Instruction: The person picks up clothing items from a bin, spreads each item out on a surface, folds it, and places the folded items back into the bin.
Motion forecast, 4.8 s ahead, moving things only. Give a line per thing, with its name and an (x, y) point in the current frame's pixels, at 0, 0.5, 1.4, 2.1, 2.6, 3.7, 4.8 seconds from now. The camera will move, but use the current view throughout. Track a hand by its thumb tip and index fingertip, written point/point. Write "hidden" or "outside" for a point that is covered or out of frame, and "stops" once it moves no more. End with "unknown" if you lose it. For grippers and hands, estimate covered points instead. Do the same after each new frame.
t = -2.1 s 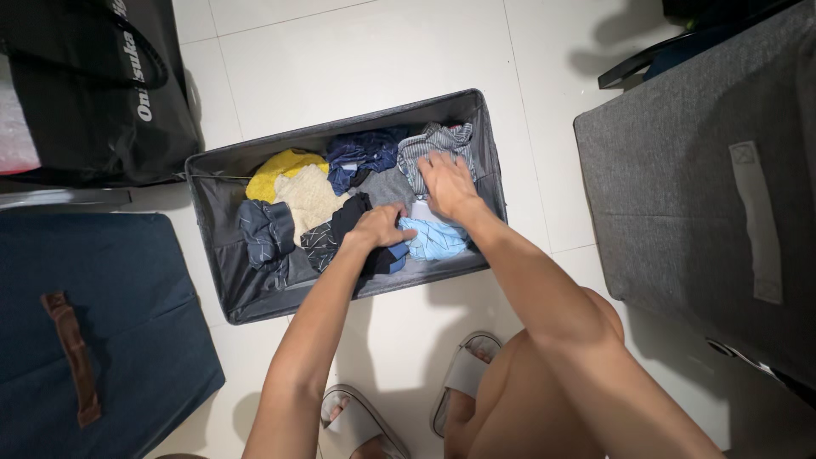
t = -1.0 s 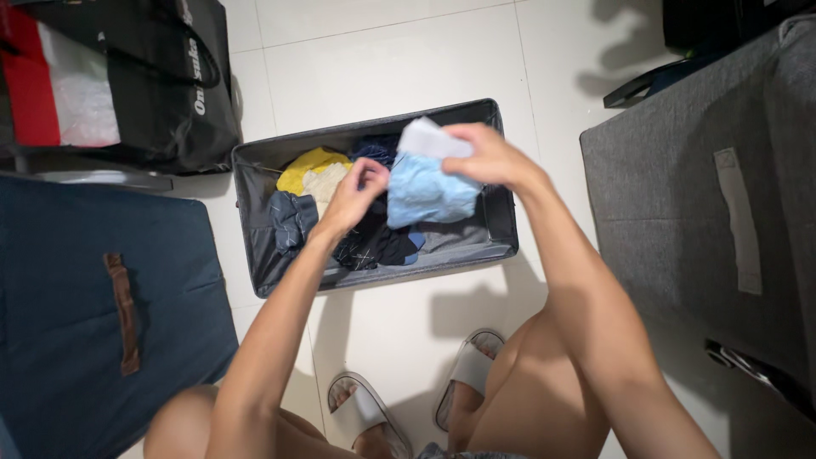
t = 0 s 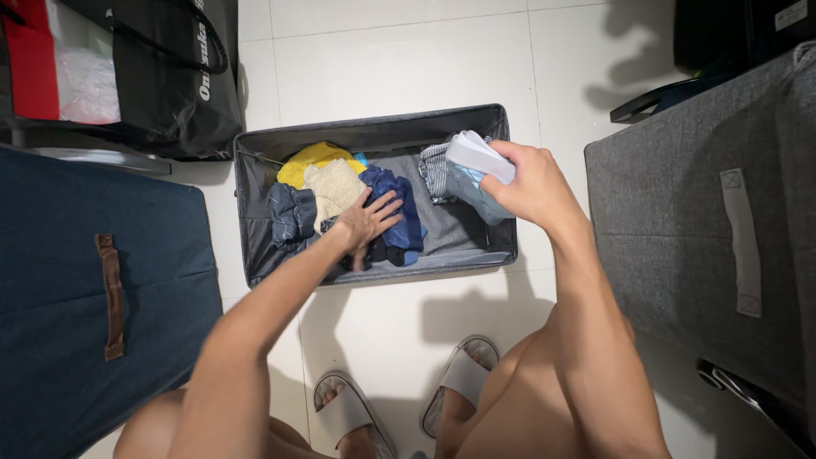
light blue underwear with pale waistband: (477, 179) (464, 189) (481, 132) (482, 130) (470, 134) (475, 134) (455, 130)
bunch of navy and black underwear: (393, 219) (391, 216) (447, 163) (434, 155) (424, 156) (426, 163) (403, 162)
left hand: (356, 268)/(397, 217) (379, 223)/(401, 208) (434, 169)/(433, 128) (421, 236)/(413, 234) (424, 251)/(430, 247) unknown
right hand: (487, 179)/(484, 158) (479, 183)/(476, 161) (452, 170)/(449, 127) (434, 177)/(440, 143) (427, 181)/(435, 143) (431, 179)/(438, 148) (416, 181)/(422, 151)

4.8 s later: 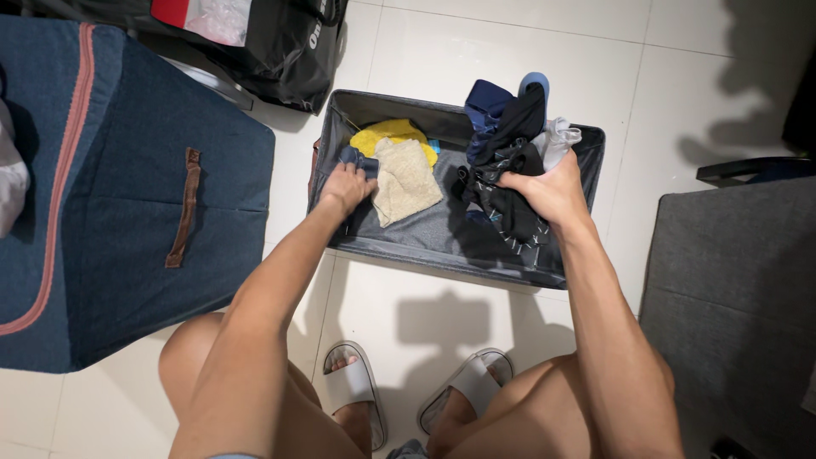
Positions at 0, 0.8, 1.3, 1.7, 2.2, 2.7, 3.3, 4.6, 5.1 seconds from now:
light blue underwear with pale waistband: (556, 140) (524, 163) (460, 205) (444, 226) (431, 242) (439, 239) (490, 224) (484, 174) (347, 229)
bunch of navy and black underwear: (507, 156) (480, 188) (442, 234) (435, 251) (424, 261) (430, 262) (477, 245) (439, 203) (425, 222)
gray boxer briefs with white line pattern: (357, 173) (429, 139) (457, 176) (455, 195) (442, 205) (440, 208) (496, 189) hidden (377, 184)
left hand: (353, 194)/(366, 182) (462, 140)/(474, 130) (347, 221)/(354, 215) (354, 213)/(353, 208) (353, 210)/(353, 201) (366, 202)/(367, 200) (413, 160)/(418, 133) (395, 196)/(416, 185) (359, 223)/(365, 188)
right hand: (498, 179)/(513, 152) (481, 219)/(482, 162) (456, 252)/(450, 197) (453, 270)/(435, 221) (449, 276)/(423, 229) (451, 281)/(427, 230) (504, 267)/(483, 215) (465, 232)/(459, 174) (459, 247)/(443, 198)

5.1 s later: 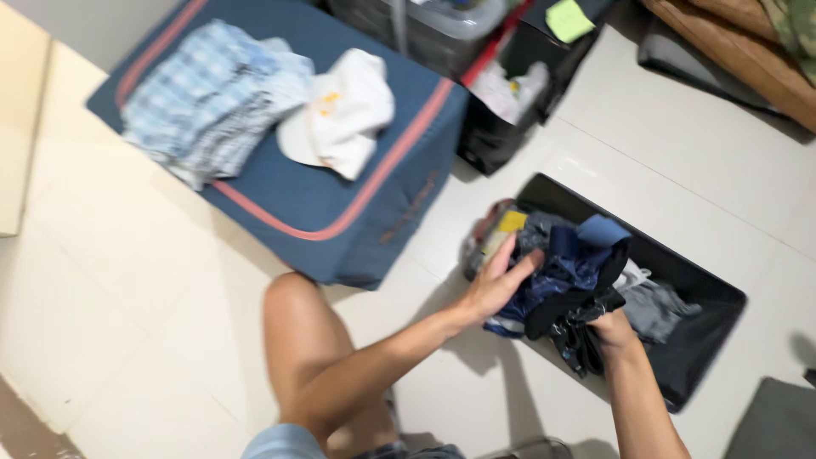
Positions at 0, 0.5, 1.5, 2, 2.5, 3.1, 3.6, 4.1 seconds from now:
light blue underwear with pale waistband: (501, 256) (300, 237) hidden hidden hidden (220, 212) (217, 214) (211, 198)
bunch of navy and black underwear: (564, 280) (394, 209) (221, 147) (215, 152) (249, 157) (279, 165) (274, 169) (272, 149)
gray boxer briefs with white line pattern: (538, 232) (382, 162) (223, 134) (199, 144) (227, 146) (248, 152) (248, 157) (247, 133)
stack of light blue plaid shorts: (210, 102) (210, 102) (42, 13) outside outside outside stops
white cap with orange logo: (342, 112) (342, 112) (342, 112) (342, 112) (342, 112) (342, 112) (282, 38) outside
left hand: (536, 255)/(533, 230) (145, 52)/(98, 19) outside (113, 45)/outside (114, 78)/outside (243, 96)/(196, 54) (201, 22)/(214, 20) (215, 10)/(209, 2)
right hand: (574, 315)/(567, 270) (447, 238)/(433, 187) (298, 176)/(291, 160) (279, 176)/(266, 163) (301, 176)/(291, 169) (333, 168)/(314, 161) (337, 174)/(317, 166) (336, 159)/(320, 153)

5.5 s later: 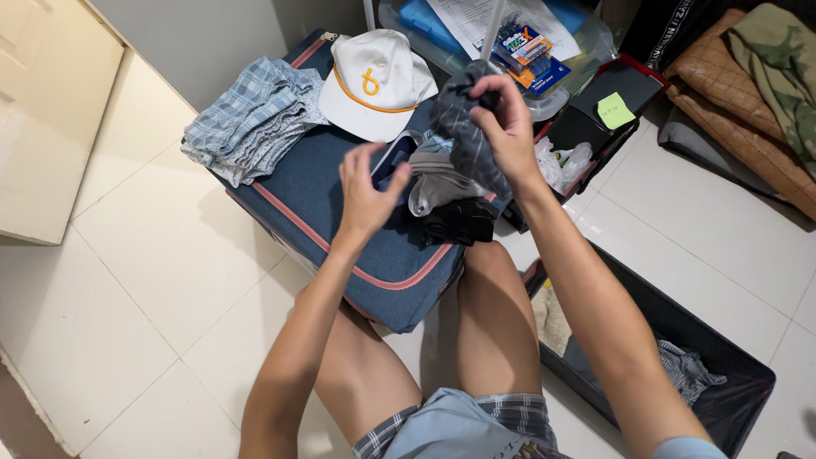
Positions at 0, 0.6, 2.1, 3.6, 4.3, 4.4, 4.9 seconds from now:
gray boxer briefs with white line pattern: (469, 128) (431, 206) (373, 222) (343, 169) (322, 173) (322, 170) (312, 204)
left hand: (414, 178)/(390, 150) (395, 195)/(387, 181) (334, 185)/(328, 184) (212, 163)/(233, 165) (171, 178)/(186, 149) (156, 177)/(188, 152) (122, 201)/(140, 216)
right hand: (469, 114)/(474, 91) (423, 162)/(409, 151) (388, 167)/(415, 168) (433, 80)/(475, 92) (450, 85)/(448, 81) (458, 80)/(455, 74) (486, 97)/(487, 83)

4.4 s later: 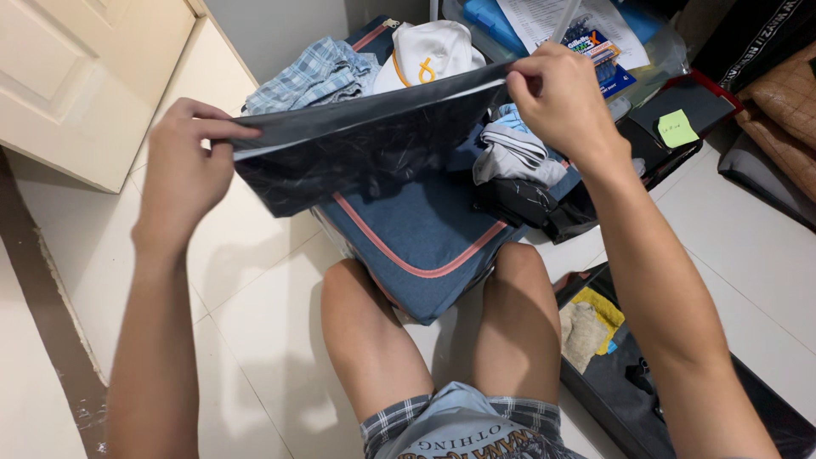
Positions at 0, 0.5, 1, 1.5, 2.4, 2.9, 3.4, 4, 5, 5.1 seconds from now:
gray boxer briefs with white line pattern: (370, 150) (358, 180) (381, 183) (381, 177) (401, 235) (417, 235) (396, 238) (400, 239) (386, 243) (384, 243)
left hand: (219, 140)/(250, 120) (188, 158)/(202, 173) (205, 212)/(237, 206) (216, 166)/(219, 155) (308, 183)/(299, 173) (398, 177)/(390, 159) (445, 181)/(446, 179) (388, 175)/(390, 172) (356, 188)/(338, 174) (334, 203)/(309, 192)
right hand: (512, 75)/(510, 69) (539, 93)/(542, 79) (538, 101)/(567, 92) (526, 133)/(539, 105) (486, 167)/(497, 161) (480, 162)/(496, 147) (437, 211)/(448, 177) (453, 263)/(457, 243) (383, 227)/(383, 184) (380, 233)/(382, 188)

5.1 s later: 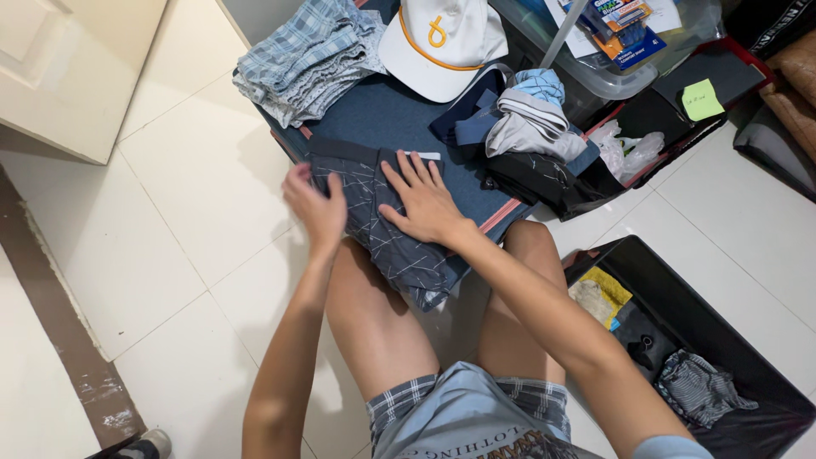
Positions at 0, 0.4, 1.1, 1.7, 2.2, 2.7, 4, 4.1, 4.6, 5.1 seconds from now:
gray boxer briefs with white line pattern: (388, 219) (386, 218) (408, 211) (407, 218) (409, 228) (410, 196) (451, 209) (493, 225) (654, 348) (695, 408)
left hand: (334, 176)/(308, 164) (334, 206)/(331, 201) (420, 231)/(426, 207) (440, 297)/(455, 271) (387, 260)/(387, 253) (369, 198)/(387, 191) (442, 193)/(440, 176) (484, 210)/(482, 191) (666, 334)/(657, 307) (651, 335)/(644, 327)
right hand: (384, 209)/(386, 161) (381, 216)/(385, 165) (422, 149)/(414, 145) (429, 171)/(428, 142) (395, 228)/(391, 180) (426, 176)/(412, 177) (467, 207)/(478, 177) (514, 226)/(525, 195) (671, 352)/(660, 338) (715, 409)/(717, 405)

